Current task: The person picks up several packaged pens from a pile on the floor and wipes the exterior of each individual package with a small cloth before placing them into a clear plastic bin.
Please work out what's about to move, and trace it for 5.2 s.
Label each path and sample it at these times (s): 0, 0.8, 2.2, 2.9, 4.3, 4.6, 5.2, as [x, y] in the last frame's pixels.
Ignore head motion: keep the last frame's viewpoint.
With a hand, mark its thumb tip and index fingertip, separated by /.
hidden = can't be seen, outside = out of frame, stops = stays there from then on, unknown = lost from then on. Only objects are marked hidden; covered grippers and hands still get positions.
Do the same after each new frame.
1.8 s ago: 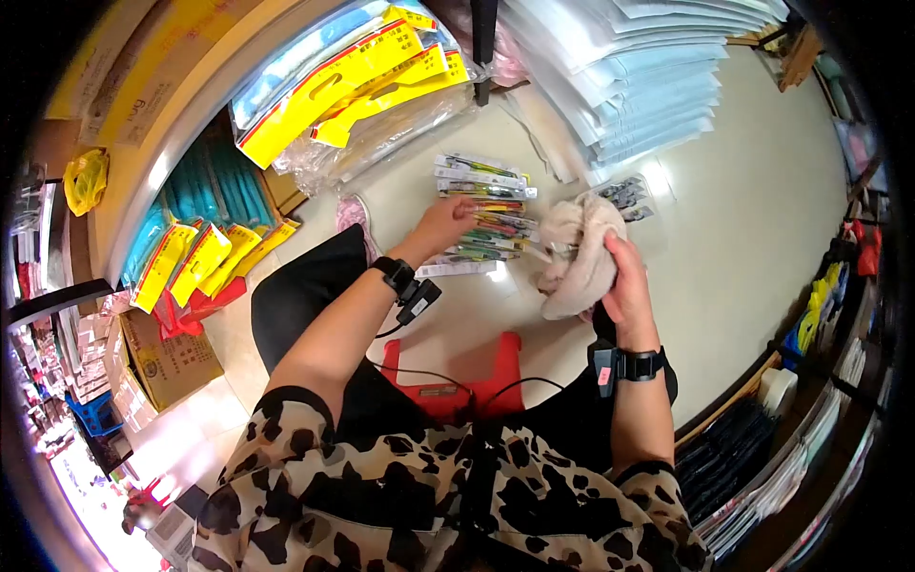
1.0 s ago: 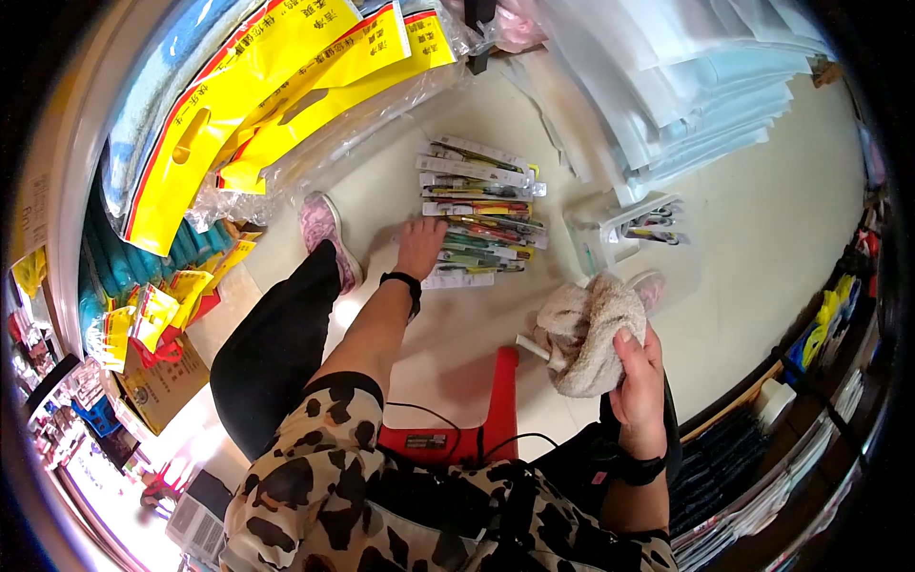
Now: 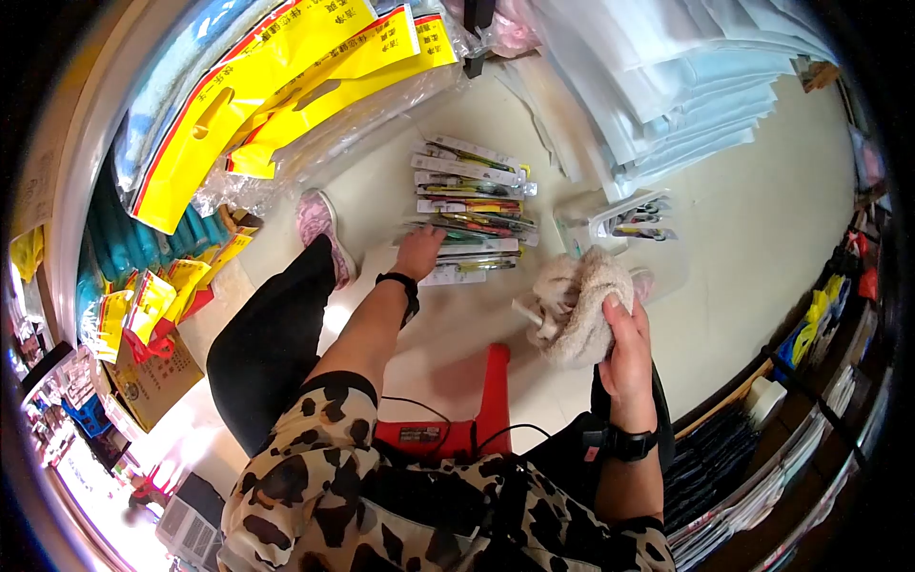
beige cloth: [578, 305] [615, 351] [547, 395] [627, 367] [533, 426] [533, 406] [435, 330]
packaged green toothbrush: [465, 247] [561, 337] [530, 277] [464, 376] [517, 404] [507, 416] [661, 257]
left hand: [433, 245]/[439, 235] [561, 378]/[568, 350] [491, 351]/[496, 300] [505, 405]/[509, 373] [537, 402]/[541, 345] [522, 407]/[525, 365] [410, 297]/[423, 278]
right hand: [611, 295]/[598, 272] [664, 318]/[656, 285] [527, 416]/[530, 375] [614, 378]/[625, 333] [564, 416]/[560, 347] [596, 412]/[600, 373] [701, 270]/[699, 267]

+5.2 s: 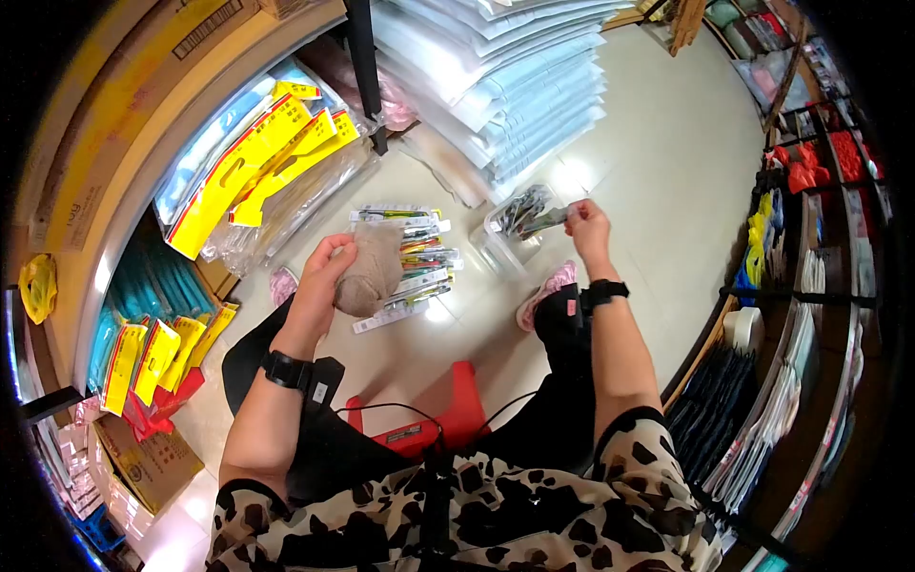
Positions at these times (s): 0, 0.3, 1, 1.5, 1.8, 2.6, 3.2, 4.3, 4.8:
beige cloth: [370, 269] [369, 264] [375, 269] [463, 287] [491, 257] [487, 242] [490, 239] [440, 264] [474, 245]
packaged yellow-green toothbrush: hidden hidden hidden hidden [412, 282] [418, 254] [470, 245] [406, 199] [400, 264]
left hand: [350, 245]/[358, 240] [350, 239]/[356, 237] [361, 245]/[366, 243] [413, 278]/[417, 260] [391, 298]/[387, 288] [399, 273]/[401, 268] [452, 292]/[453, 285] [397, 224]/[397, 210] [403, 271]/[405, 250]
right hand: [571, 212]/[568, 210] [545, 221]/[545, 218] [548, 203]/[555, 192] [483, 277]/[472, 257] [519, 229]/[500, 224] [511, 224]/[498, 223] [493, 232]/[498, 202] [429, 275]/[429, 248] [474, 234]/[477, 209]

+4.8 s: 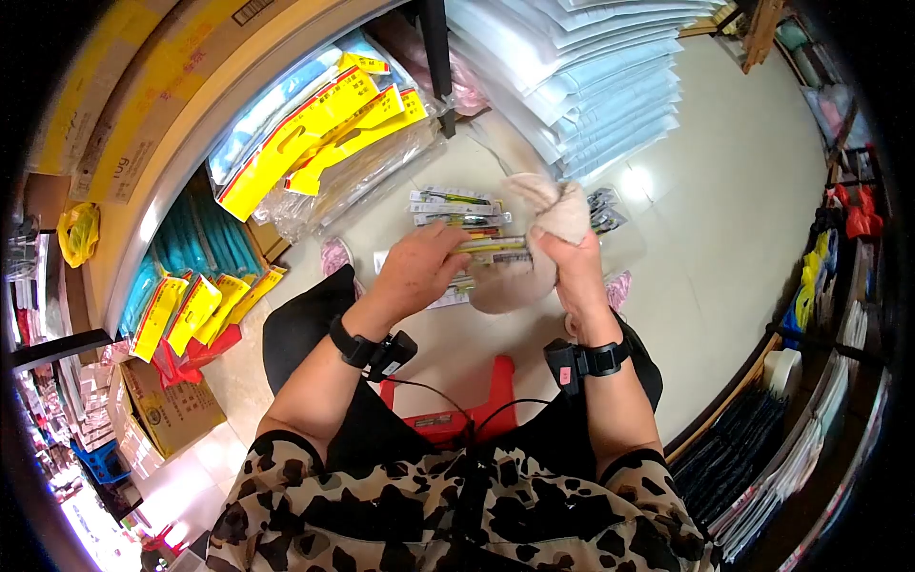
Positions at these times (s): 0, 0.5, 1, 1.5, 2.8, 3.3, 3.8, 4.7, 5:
beige cloth: [536, 243] [510, 257] [501, 252] [476, 261] [483, 272] stops
packaged yellow-green toothbrush: [457, 252] [494, 221] [451, 225] [442, 238] [607, 250] [604, 241] [608, 234] hidden hidden
left hand: [459, 260]/[464, 239] [484, 247]/[485, 239] [440, 210]/[468, 208] [422, 211]/[445, 213] [458, 279]/[476, 251] stops
right hand: [538, 232]/[544, 206] [500, 251]/[503, 227] [479, 263]/[510, 221] [457, 290]/[487, 224] [627, 237]/[625, 237] [618, 237]/[616, 235] [627, 235]/[626, 232] [593, 233]/[596, 221] [581, 224]/[589, 209]

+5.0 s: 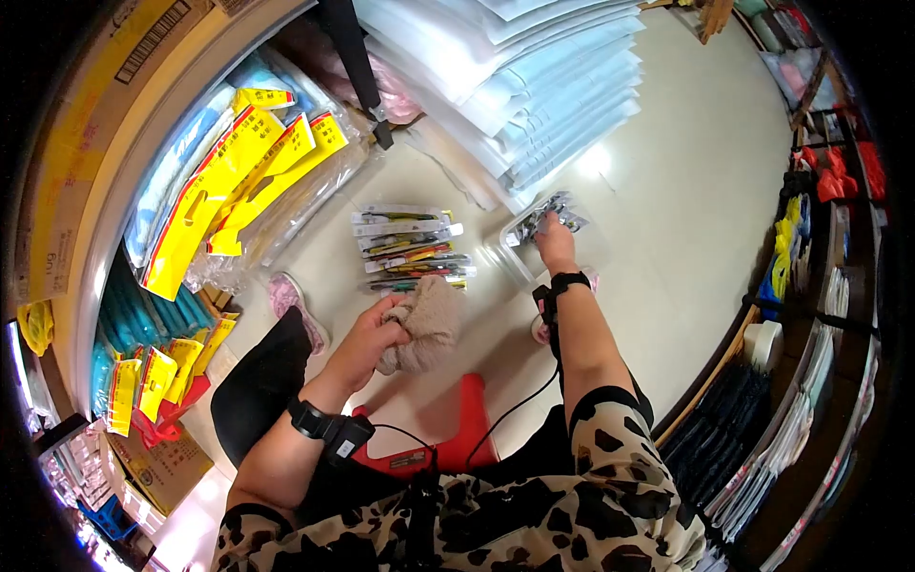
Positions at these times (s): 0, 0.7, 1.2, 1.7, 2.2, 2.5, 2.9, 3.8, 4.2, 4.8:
beige cloth: [422, 325] [424, 329] [428, 321] [503, 322] [492, 295] [486, 293] [491, 312] [493, 314] [488, 345] [468, 317]
bunch of packaged toothbrushes: hidden hidden hidden [413, 316] [413, 316] [410, 313] [423, 302] [435, 303] [448, 333] [450, 283]
left hand: [406, 336]/[418, 302] [408, 340]/[422, 307] [418, 333]/[425, 299] [377, 324]/[375, 306] [398, 323]/[400, 302] [395, 318]/[399, 306] [433, 322]/[434, 309] [444, 341]/[449, 337] [439, 339]/[464, 380] [444, 328]/[451, 306]
right hand: [539, 233]/[547, 215] [554, 229]/[563, 216] [500, 253]/[498, 239] [519, 302]/[511, 283] [498, 295]/[503, 280] [491, 296]/[498, 278] [501, 304]/[500, 286] [522, 276]/[486, 242] [479, 319]/[450, 246] [452, 294]/[453, 277]

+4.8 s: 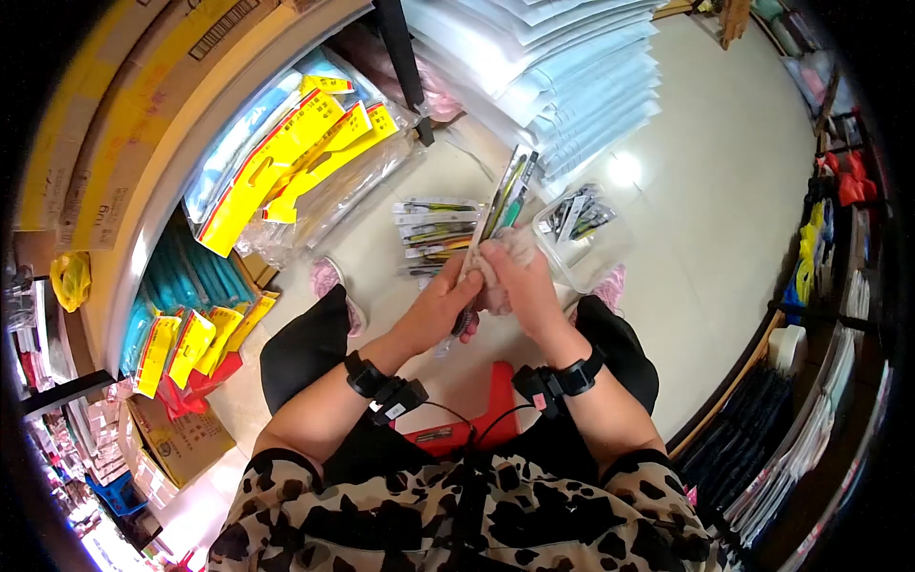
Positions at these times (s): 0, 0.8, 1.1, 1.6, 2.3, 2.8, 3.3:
beige cloth: [503, 269] [519, 269] [516, 296] [501, 299] [511, 292] [535, 269] [505, 262]
bunch of packaged toothbrushes: [488, 243] [510, 257] [486, 291] [480, 281] [480, 269] [477, 294] [453, 258]
left hand: [482, 274]/[488, 263] [462, 271]/[473, 259] [445, 269]/[461, 255] [461, 288]/[469, 258] [482, 326]/[475, 240] [487, 326]/[486, 278] [453, 264]/[465, 250]
right hand: [490, 246]/[491, 235] [534, 233]/[518, 215] [507, 257]/[486, 242] [490, 272]/[478, 233] [507, 249]/[501, 221] [543, 220]/[535, 208] [544, 220]/[525, 221]

